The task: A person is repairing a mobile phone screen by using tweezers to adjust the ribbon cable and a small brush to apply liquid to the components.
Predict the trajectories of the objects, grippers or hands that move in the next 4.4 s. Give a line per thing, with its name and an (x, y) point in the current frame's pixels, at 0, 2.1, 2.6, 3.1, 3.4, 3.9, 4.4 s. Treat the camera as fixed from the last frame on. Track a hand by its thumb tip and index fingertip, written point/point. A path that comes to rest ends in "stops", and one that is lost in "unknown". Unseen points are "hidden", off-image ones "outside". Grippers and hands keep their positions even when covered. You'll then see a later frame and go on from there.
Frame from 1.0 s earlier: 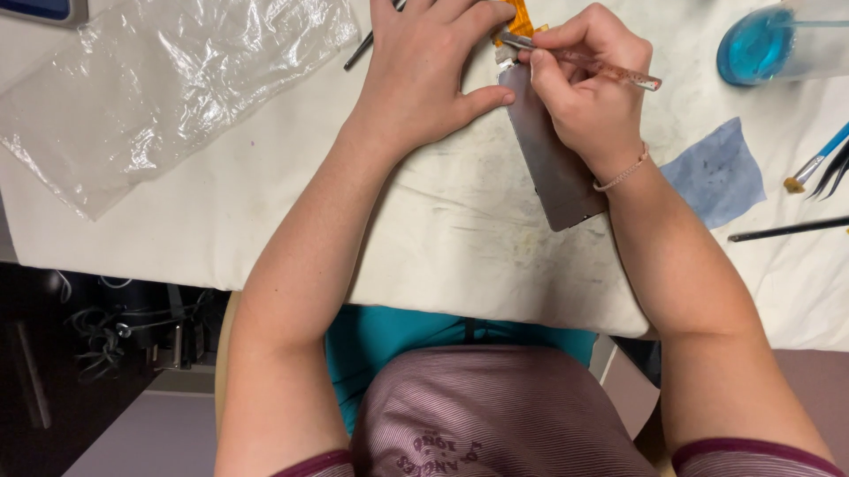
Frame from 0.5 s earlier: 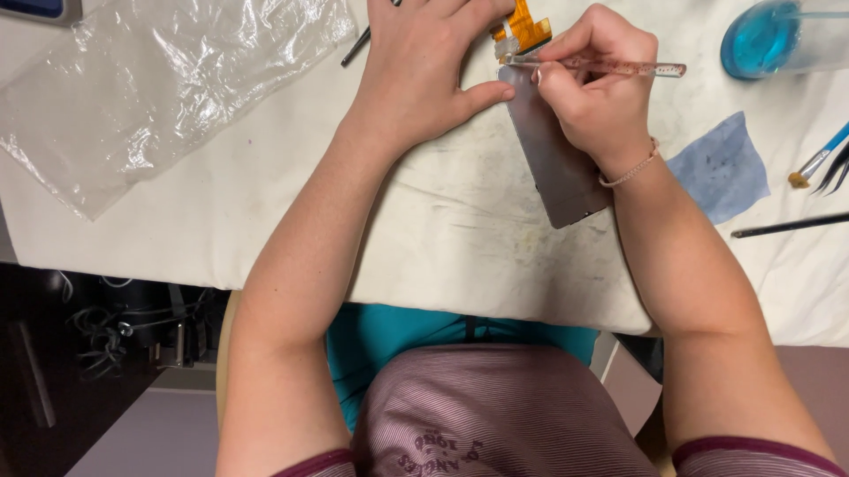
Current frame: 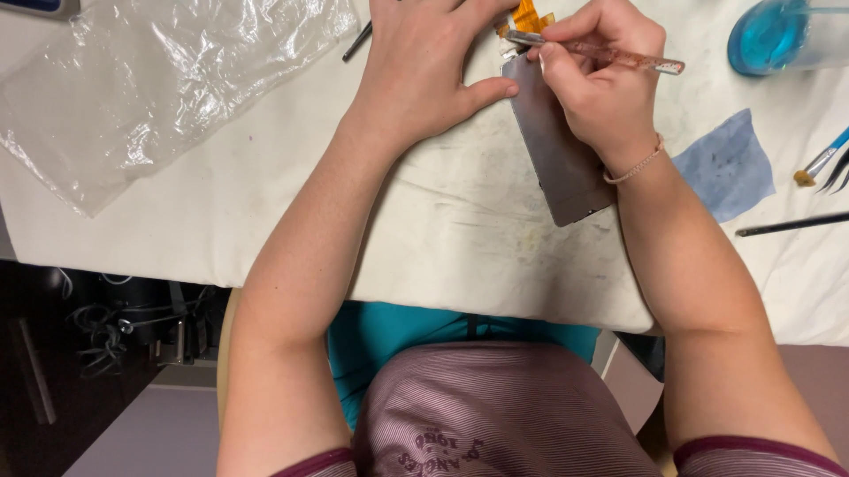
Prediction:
small brush with clear pinkish handle: (593, 52) (614, 41) (610, 33) (603, 39) (596, 41) (585, 55) (578, 49)
left hand: (524, 87)/(512, 7) (521, 91)/outside stops
right hand: (551, 41)/(549, 41) (580, 33)/(570, 26) (577, 21)/(572, 22) (566, 27)/(559, 27) (563, 31)/(550, 24) (577, 55)/(562, 41) (571, 47)/(555, 34)

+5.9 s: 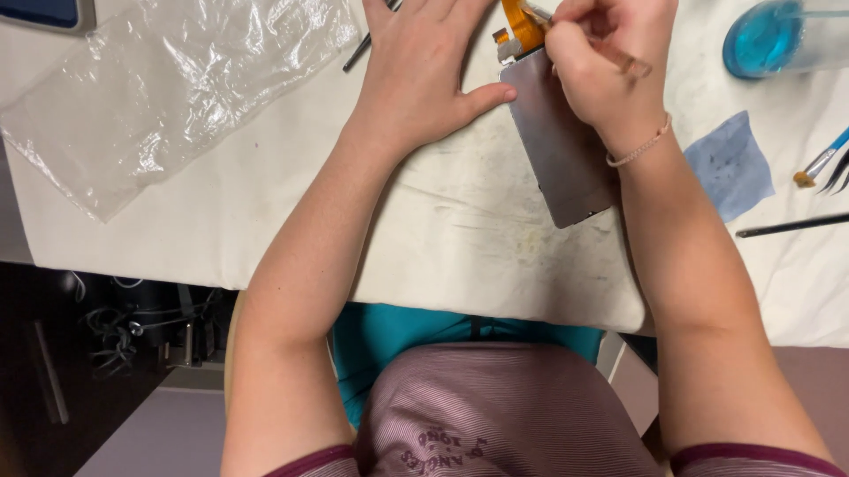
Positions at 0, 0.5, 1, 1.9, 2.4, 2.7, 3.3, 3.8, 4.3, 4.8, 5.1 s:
small brush with clear pinkish handle: (589, 41) (582, 41) (577, 42) (573, 26) (584, 19) (580, 22) (573, 18) (580, 16) (582, 18) (581, 21) (582, 13)
right hand: (573, 28)/(573, 35) (564, 34)/(553, 36) (558, 34)/(543, 31) (551, 15)/(537, 21) (558, 7)/(550, 14) (560, 9)/(550, 14) (556, 5)/(548, 9) outside (560, 1)/outside (559, 7)/(545, 2) outside

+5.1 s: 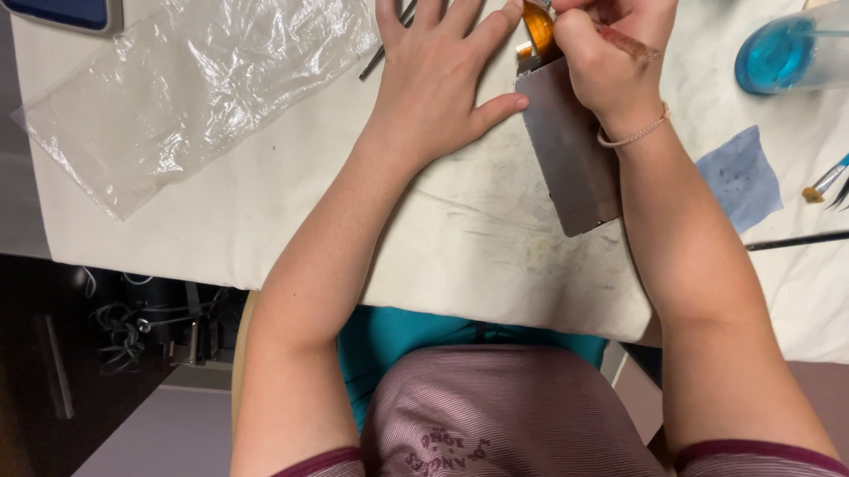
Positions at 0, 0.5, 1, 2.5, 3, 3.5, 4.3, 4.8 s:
small brush with clear pinkish handle: (597, 30) (580, 21) (579, 15) (587, 11) (587, 6) (588, 2) (592, 7) (654, 155)
left hand: (534, 103)/(513, 9) (532, 105)/outside (529, 105)/outside (529, 101)/outside (529, 102)/outside (527, 102)/outside (527, 102)/(519, 2) (531, 132)/(557, 26)
right hand: (575, 17)/(559, 14) (568, 15)/(553, 8) (560, 7)/(548, 6) outside outside/(580, 17) outside outside/(561, 2) (647, 162)/(657, 135)

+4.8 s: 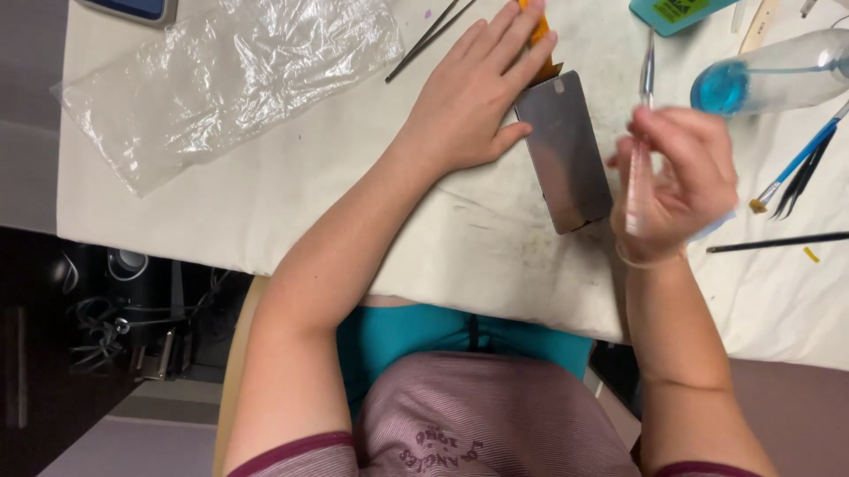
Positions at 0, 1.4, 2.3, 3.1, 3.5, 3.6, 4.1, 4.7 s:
phone screen with orange ribbon cable: (564, 151) (623, 186) (603, 178) (604, 180) stops
small brush with clear pinkish handle: (642, 133) outside stops
blue double-ended brush: (812, 147) outside (672, 110) (660, 109) (664, 109) (666, 107) (668, 110) (674, 115)
left hand: (533, 130)/(549, 35) (557, 158)/(563, 107) (552, 157)/(556, 76) stops
right hand: (634, 133)/(641, 111) outside (617, 103)/(601, 102) (608, 111)/(583, 105) (610, 114)/(583, 110) (611, 113)/(586, 107) (610, 117)/(588, 115) (621, 117)/(597, 116)

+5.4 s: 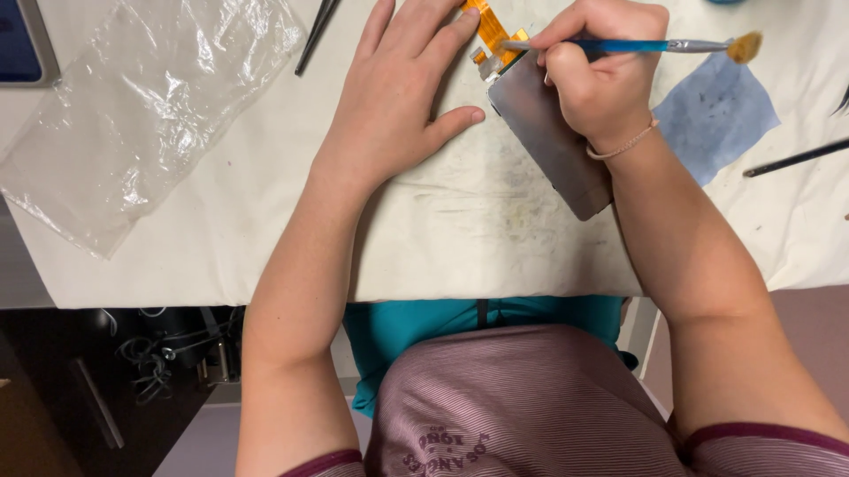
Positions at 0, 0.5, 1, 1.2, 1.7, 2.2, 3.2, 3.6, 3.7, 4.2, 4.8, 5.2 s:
blue double-ended brush: (626, 46) (641, 45) (626, 66) (611, 80) (614, 55) (614, 31) outside outside outside outside outside (565, 25)
left hand: (485, 117)/(476, 15) (485, 117)/(476, 15) (491, 116)/(475, 16) (489, 110)/(473, 14) (481, 107)/(470, 15) (480, 105)/(468, 12) (479, 110)/(472, 13) (479, 109)/outside (479, 111)/outside (482, 111)/outside (482, 135)/(477, 17) (485, 137)/(476, 21)
right hand: (562, 51)/(535, 49) (579, 46)/(550, 46) (572, 62)/(548, 60) (559, 71)/(537, 71) (553, 50)/(532, 51) (553, 34)/(529, 37) (552, 3)/(529, 8) (546, 0)/(525, 4) outside/(521, 0) outside outside (515, 10)/(506, 4)

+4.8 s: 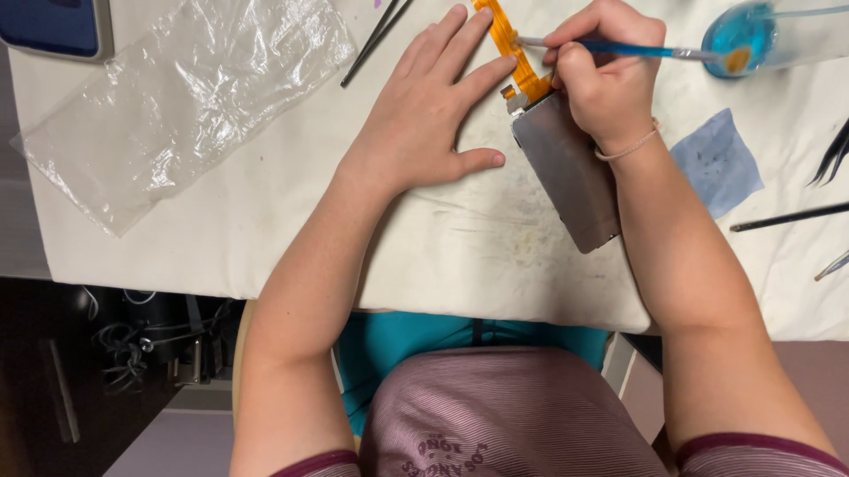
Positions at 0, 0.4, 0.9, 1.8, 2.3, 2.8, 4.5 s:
blue double-ended brush: (626, 49) (592, 77) (589, 100) (580, 94) (578, 89) (572, 79) hidden
left hand: (505, 163)/(515, 60) (508, 165)/(513, 63) (509, 161)/(515, 64) (515, 162)/(517, 65) (518, 162)/(517, 65) (517, 163)/(515, 66) (542, 145)/(509, 61)
right hand: (572, 48)/(549, 47) (550, 59)/(543, 53) (565, 87)/(545, 75) (554, 83)/(535, 74) (551, 77)/(537, 70) (544, 56)/(528, 59) unknown

